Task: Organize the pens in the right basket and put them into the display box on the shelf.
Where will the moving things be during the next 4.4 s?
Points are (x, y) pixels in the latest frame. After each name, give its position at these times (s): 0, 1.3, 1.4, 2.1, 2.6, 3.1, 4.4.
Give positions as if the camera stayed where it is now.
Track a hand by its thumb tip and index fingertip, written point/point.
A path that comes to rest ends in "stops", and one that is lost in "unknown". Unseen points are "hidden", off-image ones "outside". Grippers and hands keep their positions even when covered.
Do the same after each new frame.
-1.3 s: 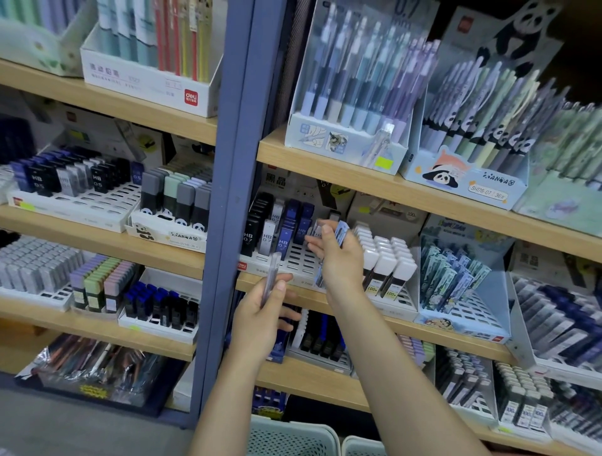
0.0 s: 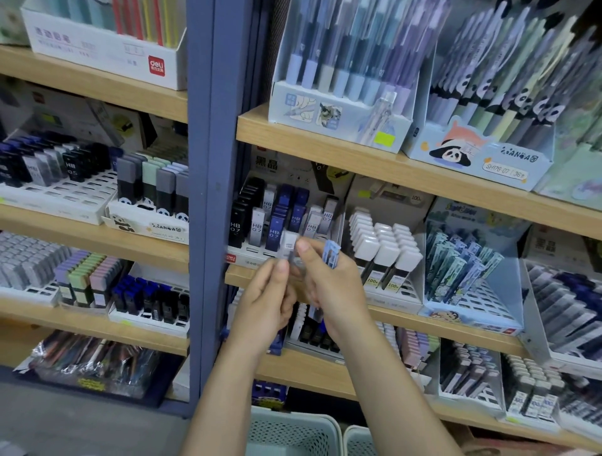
translucent grey HB pencil lead case: (286, 250) (305, 268) (299, 270) (317, 249) (310, 237) (310, 233) (309, 232)
light blue patterned pencil lead case: (328, 260) (324, 275) (324, 276) (273, 271) (272, 264) (272, 260) (517, 309)
left hand: (284, 260)/(301, 275) (308, 282)/(311, 281) (309, 285)/(310, 291) (273, 280)/(280, 288) (272, 273)/(281, 278) (272, 270)/(280, 269) (485, 332)/(489, 335)
right hand: (300, 243)/(293, 241) (308, 255)/(302, 264) (300, 256)/(301, 254) (328, 233)/(316, 234) (321, 223)/(309, 222) (319, 218)/(310, 216) (547, 296)/(533, 301)

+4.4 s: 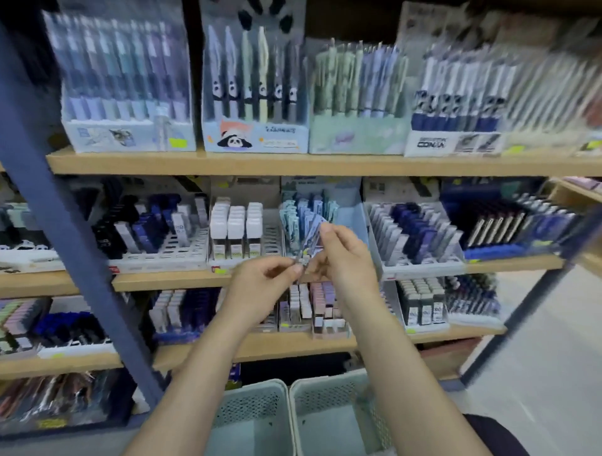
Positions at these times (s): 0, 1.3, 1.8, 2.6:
light blue patterned pencil lead case: (310, 241) (327, 217) (330, 219) (333, 214)
left hand: (300, 264)/(303, 266) (316, 254)/(307, 206) stops
right hand: (321, 225)/(313, 232) (331, 198)/(326, 203) (328, 221)/(335, 225) (323, 217)/(323, 221)

